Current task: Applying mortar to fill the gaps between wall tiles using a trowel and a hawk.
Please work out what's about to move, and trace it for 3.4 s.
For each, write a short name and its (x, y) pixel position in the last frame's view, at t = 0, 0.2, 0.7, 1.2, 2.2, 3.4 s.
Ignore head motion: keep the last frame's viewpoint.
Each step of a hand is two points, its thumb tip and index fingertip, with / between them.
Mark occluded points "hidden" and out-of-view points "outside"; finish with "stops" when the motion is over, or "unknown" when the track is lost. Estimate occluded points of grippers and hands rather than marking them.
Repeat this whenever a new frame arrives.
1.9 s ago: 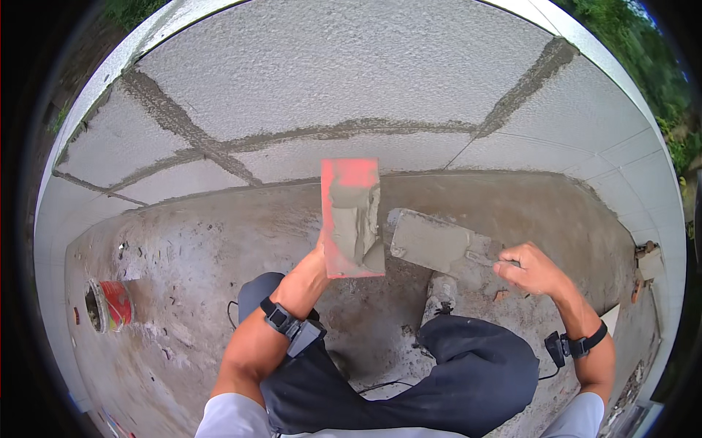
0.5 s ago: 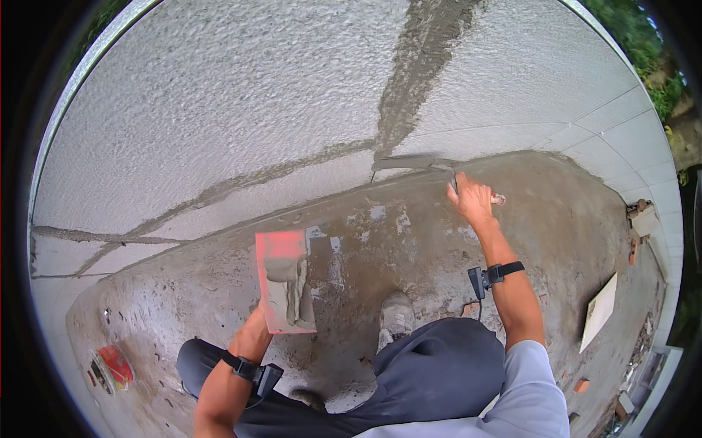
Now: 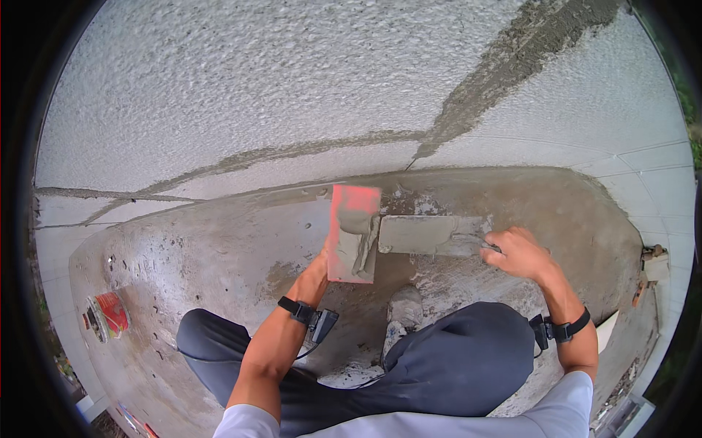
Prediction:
red rectangular mortar hawk: (354, 233) (363, 237) (336, 247) (340, 247) (338, 251) (186, 334)
steel trowel with red handle: (450, 238) (450, 232) (455, 195) (463, 193) (489, 186) (444, 225)
left hand: (346, 217)/(367, 224) (354, 212)/(378, 218) (331, 231)/(350, 235) (339, 236)/(353, 239) (338, 239)/(352, 240) (175, 346)/(204, 334)
right hand: (487, 252)/(498, 249) (485, 244)/(497, 241) (465, 217)/(476, 214) (473, 216)/(485, 211) (501, 222)/(513, 216) (456, 242)/(443, 250)

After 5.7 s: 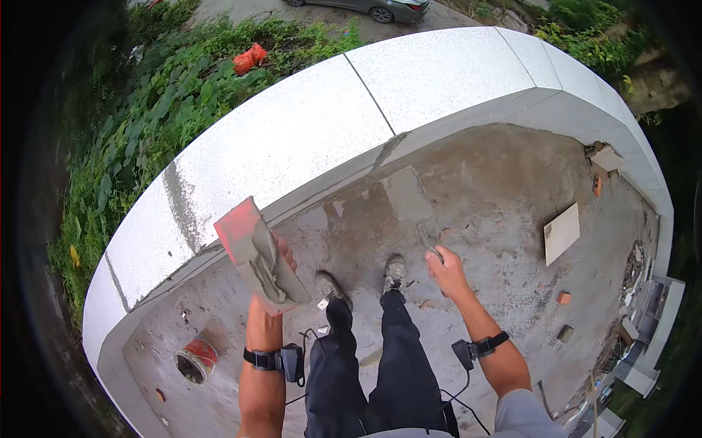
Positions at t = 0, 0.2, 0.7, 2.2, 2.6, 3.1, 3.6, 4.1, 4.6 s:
red rectangular mortar hawk: (261, 255) (273, 287) (293, 285) (286, 264) (295, 257) (260, 301) (266, 307) (265, 283) (259, 272)
steel trowel with red handle: (419, 217) (397, 195) (390, 196) (372, 246) (365, 275) (352, 216) (346, 216) (341, 276) (349, 301)
left hand: (261, 244)/(273, 240) (273, 274)/(285, 272) (295, 273)/(307, 272) (281, 260)/(291, 257) (277, 244)/(292, 238) (251, 294)/(264, 286) (259, 312)/(270, 306) (262, 281)/(276, 274) (247, 267)/(257, 256)
right hand: (430, 256)/(435, 266) (403, 216)/(405, 223) (397, 215)/(400, 219) (395, 269)/(403, 274) (399, 286)/(416, 284) (357, 240)/(362, 241) (349, 242)/(354, 240) (364, 295)/(374, 298) (376, 314)/(392, 313)

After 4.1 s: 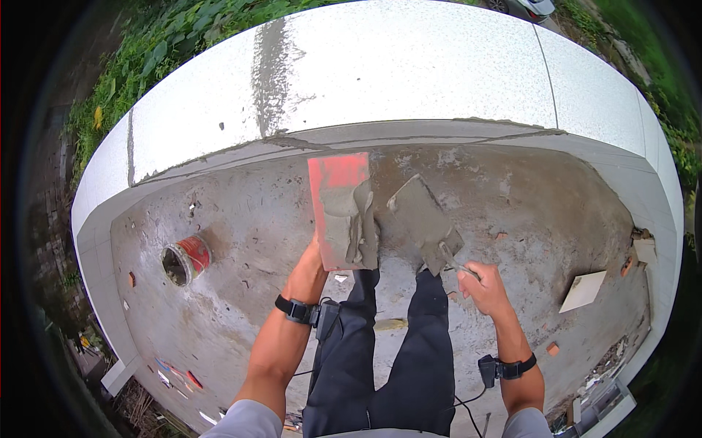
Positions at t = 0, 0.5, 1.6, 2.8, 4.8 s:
red rectangular mortar hawk: (343, 211) (334, 193) (291, 238) (283, 241) hidden
steel trowel with red handle: (438, 240) (439, 272) (441, 184) (408, 186) (381, 184)
left hand: (342, 206)/(362, 205) (323, 181)/(339, 172) (282, 235)/(294, 229) (278, 232)/(291, 229) unknown
right hand: (459, 272)/(463, 280) (467, 299)/(481, 304) (434, 213)/(432, 221) (400, 211)/(404, 215) (375, 215)/(379, 221)

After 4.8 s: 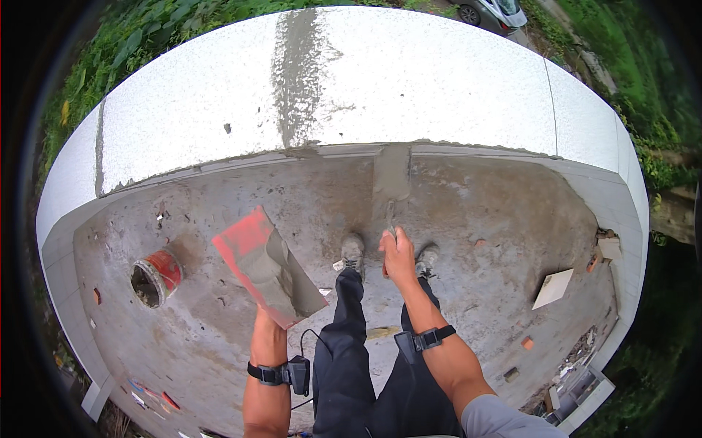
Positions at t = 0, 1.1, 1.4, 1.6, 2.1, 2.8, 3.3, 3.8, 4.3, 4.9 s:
red rectangular mortar hawk: hidden hidden (259, 273) (256, 276) (258, 277) (245, 297) (283, 284) (340, 270) (450, 252) (351, 264)
steel trowel with red handle: (391, 200) (360, 196) (352, 195) (343, 190) (340, 186) (325, 196) (441, 189) (557, 173) (493, 257) (525, 230)
right hand: (386, 233)/(386, 238) (350, 228)/(358, 222) (340, 225)/(345, 224) (335, 220)/(340, 222) (333, 213)/(341, 213) (317, 268)/(335, 248) (418, 237)/(425, 229) (544, 191)/(542, 191) (530, 305)/(509, 301) (529, 254)/(517, 258)

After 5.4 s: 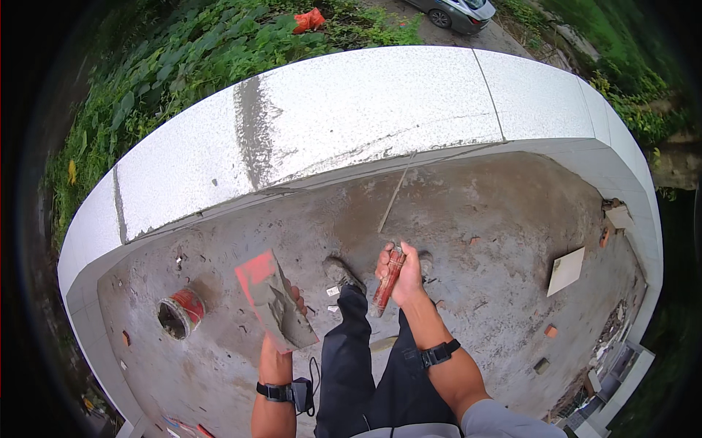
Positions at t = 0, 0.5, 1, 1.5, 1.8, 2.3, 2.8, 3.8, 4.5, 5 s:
red rectangular mortar hawk: (275, 301) (211, 329) (214, 329) (227, 336) (229, 347) (251, 328) (383, 270) (491, 163) hidden hidden
steel trowel with red handle: (388, 224) (285, 243) (283, 263) (259, 254) (242, 244) (335, 229) (517, 204) (569, 163) (507, 63) (520, 78)
left hand: (274, 290)/(286, 287) (206, 319)/(217, 312) (206, 323)/(215, 314) (222, 326)/(229, 323) (222, 338)/(230, 332) (247, 318)/(256, 315) (382, 264)/(388, 260) (487, 146)/(496, 148) unknown
right hand: (404, 241)/(391, 249) (295, 270)/(288, 275) (296, 298)/(303, 297) (273, 293)/(283, 281) (249, 285)/(260, 273) (332, 277)/(346, 268) (542, 237)/(542, 232) (601, 171)/(601, 169) (530, 59)/(534, 61) (541, 79)/(545, 80)

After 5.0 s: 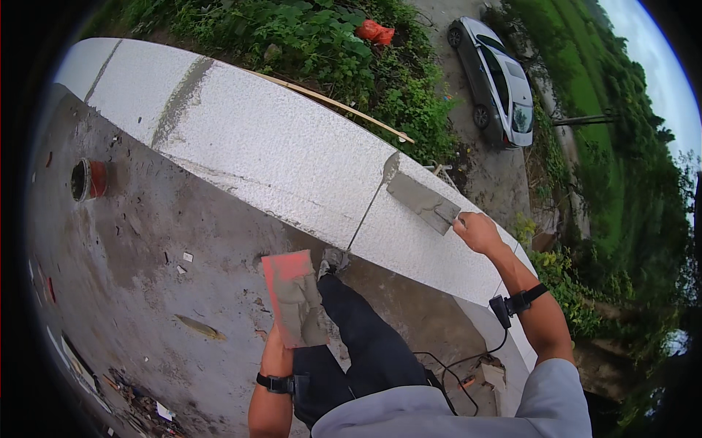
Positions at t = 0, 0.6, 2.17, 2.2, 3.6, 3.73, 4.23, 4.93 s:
red rectangular mortar hawk: hidden (306, 271) (287, 288) (286, 289) (296, 294) (301, 296) (282, 302) (299, 308)
steel trowel with red handle: (433, 208) (402, 279) (408, 262) (412, 263) (379, 313) (372, 315) (398, 266) (421, 271)
right hand: (453, 224)/(461, 227) (447, 291)/(458, 288) (432, 276)/(443, 279) (435, 276)/(447, 279) (423, 336)/(433, 324) (413, 340)/(422, 323) (424, 288)/(434, 283) (448, 294)/(457, 296)

